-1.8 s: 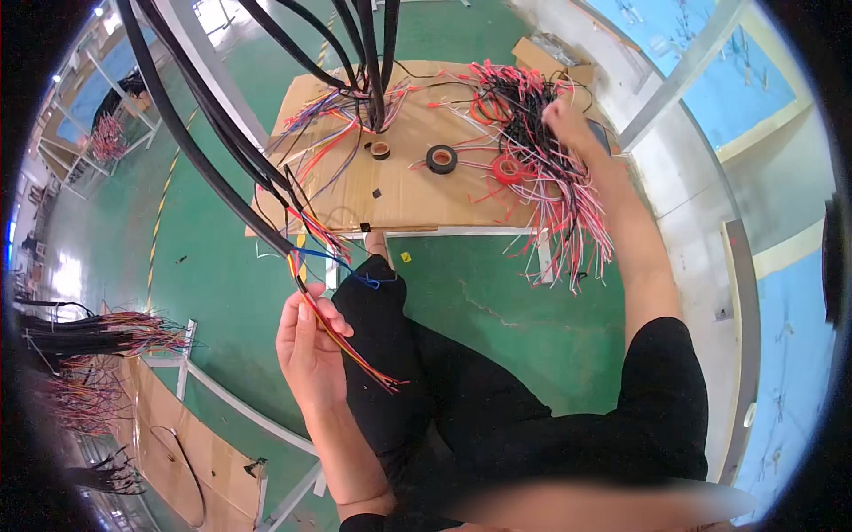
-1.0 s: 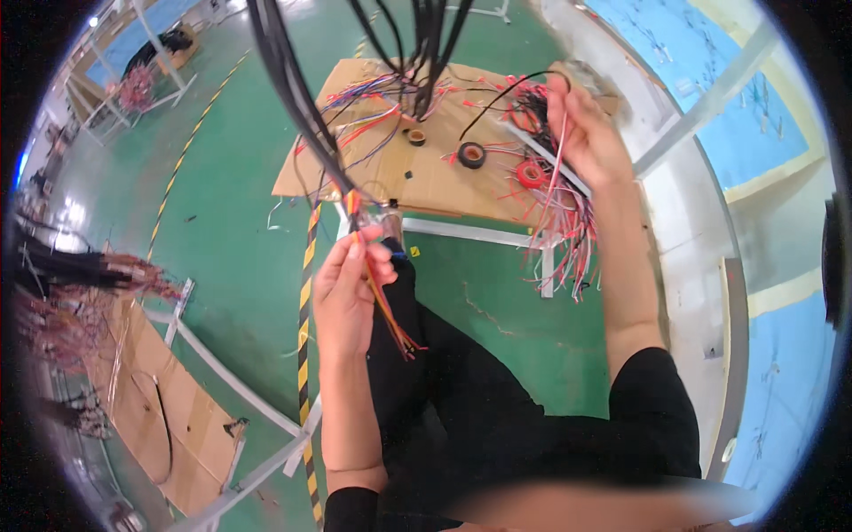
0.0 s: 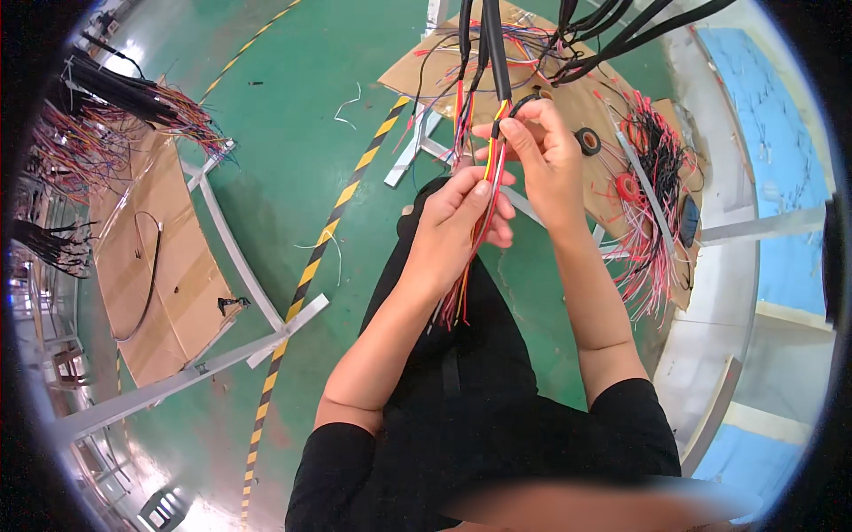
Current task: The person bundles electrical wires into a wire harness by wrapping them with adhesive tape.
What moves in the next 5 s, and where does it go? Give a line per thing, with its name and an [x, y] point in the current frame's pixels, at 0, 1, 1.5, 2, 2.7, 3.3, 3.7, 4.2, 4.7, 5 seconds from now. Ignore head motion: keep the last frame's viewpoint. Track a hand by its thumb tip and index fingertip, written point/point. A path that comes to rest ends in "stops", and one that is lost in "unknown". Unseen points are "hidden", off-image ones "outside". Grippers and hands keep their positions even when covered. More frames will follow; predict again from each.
short black cable with red and white leads: [514, 110] [508, 119] [502, 127] [504, 126] [503, 125] [520, 132] [501, 143] [489, 137] [496, 131] [498, 121]
left hand: [482, 178]/[508, 180] [495, 233]/[510, 251] [477, 286]/[493, 307] [477, 285]/[498, 307] [476, 284]/[498, 307] [461, 303]/[471, 328] [450, 312]/[460, 337] [449, 303]/[466, 324] [455, 316]/[470, 316] [480, 213]/[486, 186]
right hand: [504, 122]/[508, 123] [502, 124]/[491, 138] [504, 119]/[492, 130] [516, 112]/[500, 130] [503, 124]/[494, 136] [518, 145]/[494, 150] [501, 150]/[483, 156] [499, 130]/[488, 136] [493, 136]/[482, 139] [480, 151]/[471, 157]

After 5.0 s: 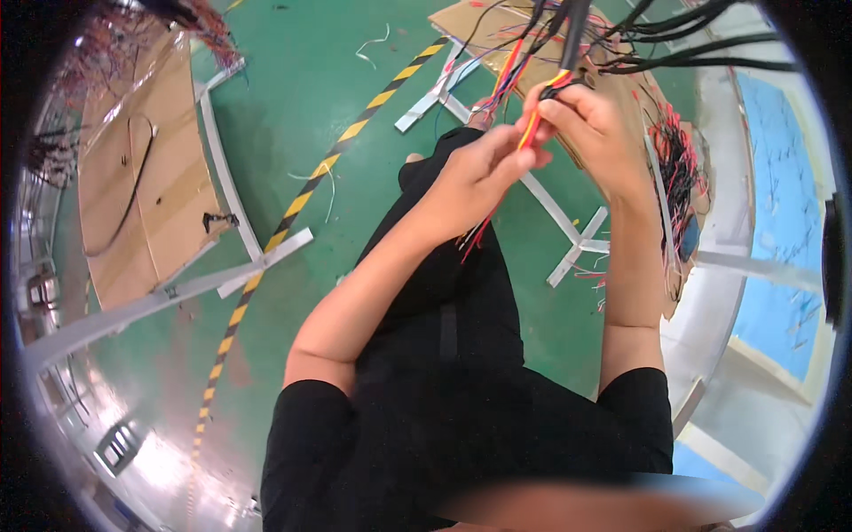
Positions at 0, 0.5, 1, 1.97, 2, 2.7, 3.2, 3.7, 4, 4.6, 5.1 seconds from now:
black-sleeved wire harness with colored leads: [567, 68] [551, 66] [564, 58] [525, 60] [527, 55] [518, 46] [524, 42] [528, 30] [524, 27] [502, 33] [511, 47]
short black cable with red and white leads: [570, 84] [562, 87] [572, 83] [539, 64] [541, 62] [532, 54] [537, 52] [535, 55] [532, 54] [511, 60] [522, 80]
steel ruler: [660, 190] [660, 190] [653, 176] [528, 175] [530, 175] [526, 189] [528, 186] [523, 183] [516, 180] [649, 180] [666, 177]
left hand: [531, 166]/[537, 143] [518, 124]/[527, 148] [535, 118]/[543, 143] [517, 94]/[536, 116] [516, 93]/[535, 115] [506, 82]/[524, 103] [505, 83]/[527, 104] [503, 87]/[523, 106] [501, 88]/[520, 109] [471, 89]/[479, 115] [474, 94]/[474, 128]
right hand: [545, 106]/[531, 110] [567, 115]/[544, 112] [658, 197]/[665, 191] [517, 220]/[503, 189] [518, 218]/[502, 189] [498, 234]/[472, 233] [495, 234]/[477, 246] [490, 236]/[476, 249] [487, 237]/[473, 252] [631, 197]/[639, 186] [619, 156]/[626, 143]

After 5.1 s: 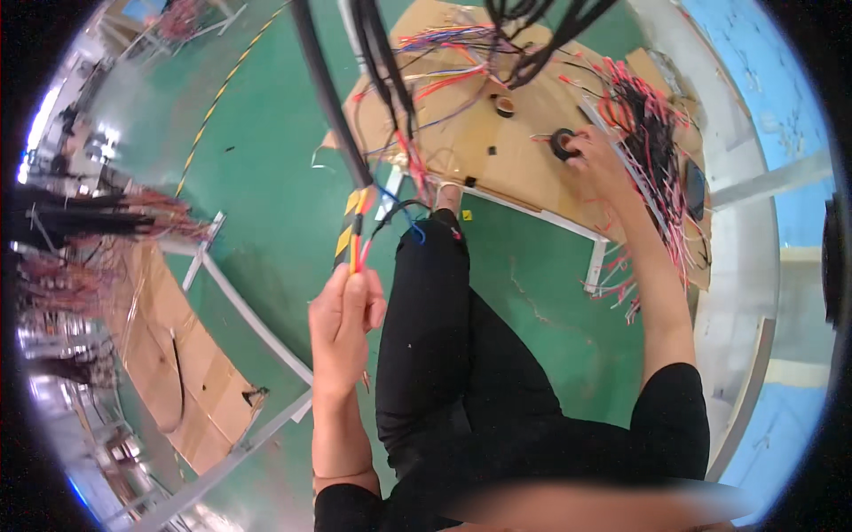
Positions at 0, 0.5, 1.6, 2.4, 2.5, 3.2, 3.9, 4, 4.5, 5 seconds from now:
black-sleeved wire harness with colored leads: [365, 184] [396, 200] [369, 229] [351, 256] [339, 255] [349, 227] [387, 235] [393, 231] [341, 184] [391, 193]
short black cable with red and white leads: [394, 210] [411, 241] [391, 266] [364, 275] [353, 270] [368, 249] [406, 260] [418, 251] [349, 216] [409, 216]
black tape roll: [564, 144] [355, 262] [371, 319] [323, 306] [342, 308] [340, 259] [484, 193] [499, 187] [559, 163] [588, 138]
left hand: [353, 267]/[374, 293] [372, 300]/[393, 324] [352, 314]/[357, 321] [342, 328]/[369, 361] [338, 332]/[364, 366] [348, 308]/[370, 335] [369, 315]/[350, 319] [374, 309]/[352, 312] [317, 258]/[366, 258] [395, 271]/[407, 278]
right hand: [575, 161]/[575, 143] [386, 292]/[346, 236] [403, 342]/[349, 285] [347, 349]/[290, 256] [350, 343]/[298, 284] [384, 328]/[364, 242] [367, 298]/[382, 298] [373, 294]/[394, 299] [537, 161]/[542, 166] [464, 222]/[446, 201]

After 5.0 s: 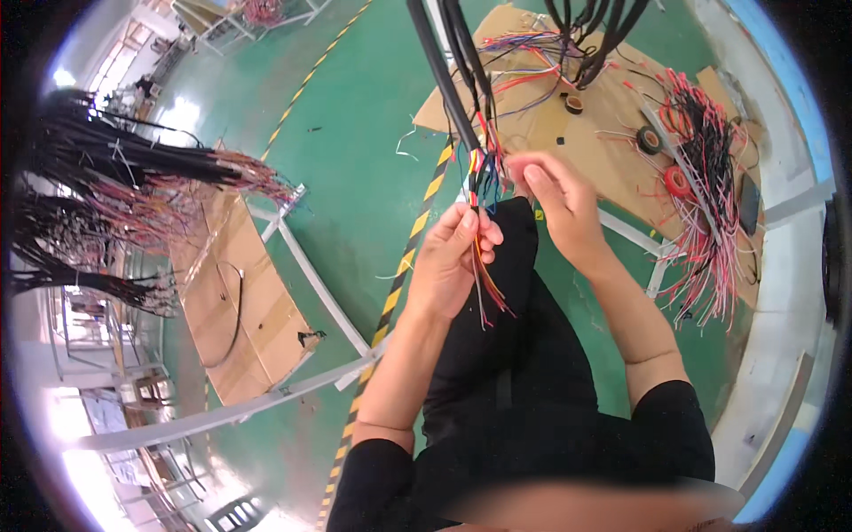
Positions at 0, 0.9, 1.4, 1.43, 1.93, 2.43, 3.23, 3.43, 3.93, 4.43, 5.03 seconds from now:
black-sleeved wire harness with colored leads: [474, 148] [526, 163] [513, 166] [512, 167] [537, 163] [597, 164] [643, 157] [644, 154] [670, 196] [678, 191] [700, 170]
short black cable with red and white leads: [486, 168] [542, 177] [530, 161] [527, 161] [565, 149] [615, 147] [669, 147] [672, 149] [686, 212] [704, 195] [718, 158]
left hand: [470, 209]/[479, 220] [525, 188]/[523, 168] [508, 191]/[511, 182] [505, 191]/[507, 180] [540, 214]/[543, 204] [599, 151]/[628, 119] [600, 134]/[611, 94] [594, 133]/[594, 92] [647, 162]/[668, 135] [662, 207]/[686, 199] [674, 163]/[667, 130]
right hand: [530, 176]/[517, 161] [539, 217]/[531, 208] [528, 217]/[526, 182] [526, 216]/[523, 180] [554, 184]/[555, 177] [612, 189]/[599, 177] [674, 190]/[669, 181] [680, 206]/[677, 198] [670, 229]/[678, 224] [692, 236]/[694, 223] [716, 210]/[734, 198]

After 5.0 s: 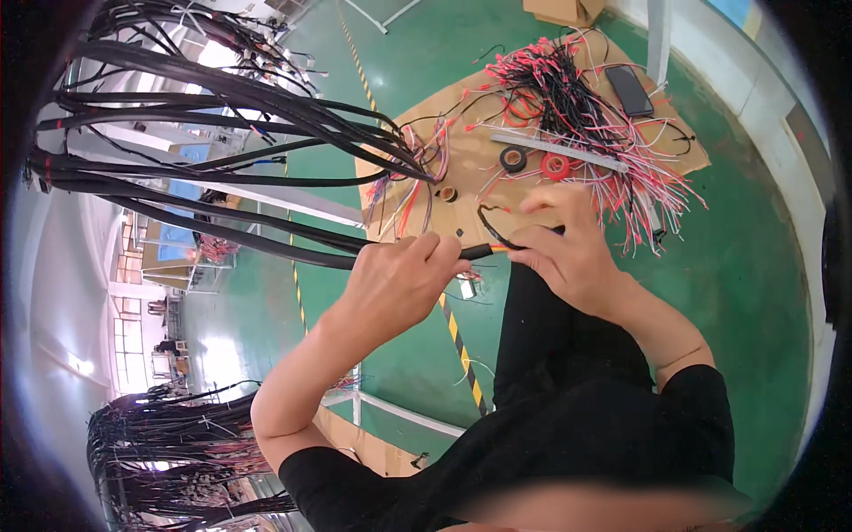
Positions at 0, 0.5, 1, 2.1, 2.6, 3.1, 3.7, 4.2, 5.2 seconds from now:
black-sleeved wire harness with colored leads: [479, 251] [483, 246] [483, 238] [482, 238] [474, 258] [478, 274] [466, 253] [450, 248] [455, 244]
short black cable with red and white leads: [486, 225] [502, 230] [510, 222] hidden [484, 229] [487, 212] [491, 190] [457, 200] [504, 194]
left hand: [462, 267]/[438, 261] [463, 261]/[436, 260] [465, 257]/[440, 255] [458, 250]/[438, 252] [452, 272]/[430, 263] [455, 285]/[435, 276] [446, 269]/[436, 258] [439, 261]/[419, 265] [438, 256]/[418, 258]
right hand: [518, 253]/[520, 233] [525, 248]/[506, 229] [521, 241]/[511, 219] [521, 241]/[516, 229] [514, 254]/[504, 247] [516, 280]/[515, 264] [495, 249]/[492, 239] [526, 236]/[497, 188] [490, 245]/[486, 232]

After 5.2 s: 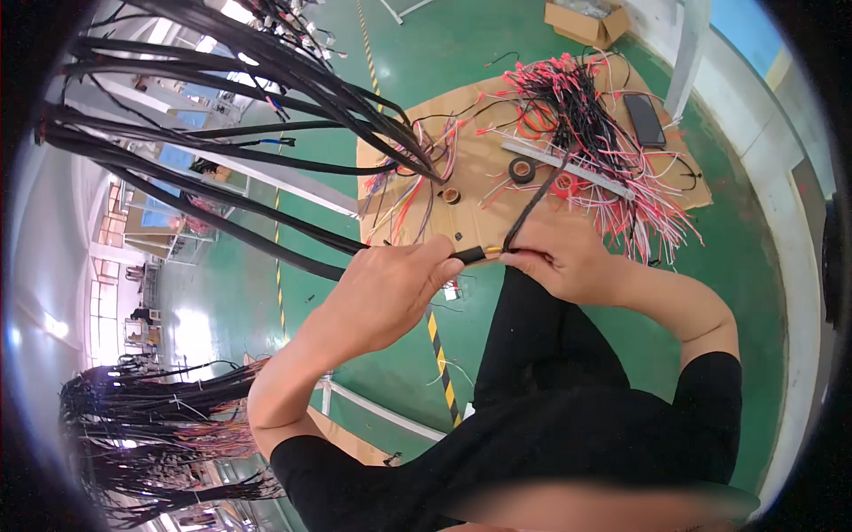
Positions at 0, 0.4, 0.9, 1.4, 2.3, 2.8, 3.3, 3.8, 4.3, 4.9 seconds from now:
black-sleeved wire harness with colored leads: [473, 254] [479, 250] [450, 256] [436, 247] [461, 275] [468, 281] [447, 240] [424, 274] [439, 267] [432, 268]
short black cable with red and white leads: [528, 210] [553, 238] [535, 221] [486, 205] [516, 311] [521, 325] [527, 305] [533, 283] [505, 308] [499, 296]
black tape roll: [522, 169] [522, 169] [522, 169] [532, 170] [455, 239] [459, 254] [469, 288] [455, 268] [463, 323] [399, 240]
left hand: [455, 264]/[432, 263] [469, 266]/[445, 266] [435, 259]/[421, 263] [417, 252]/[404, 257] [448, 279]/[437, 277] [451, 286]/[438, 293] [427, 250]/[419, 248] [423, 260]/[417, 296] [429, 289]/[413, 288] [421, 269]/[415, 276]
right hand: [506, 259]/[505, 246] [508, 257]/[499, 246] [585, 190]/[579, 182] [534, 177]/[528, 169] [461, 273]/[446, 207] [482, 304]/[464, 264] [484, 316]/[450, 252] [449, 235]/[410, 162] [484, 288]/[433, 240] [478, 294]/[456, 275]

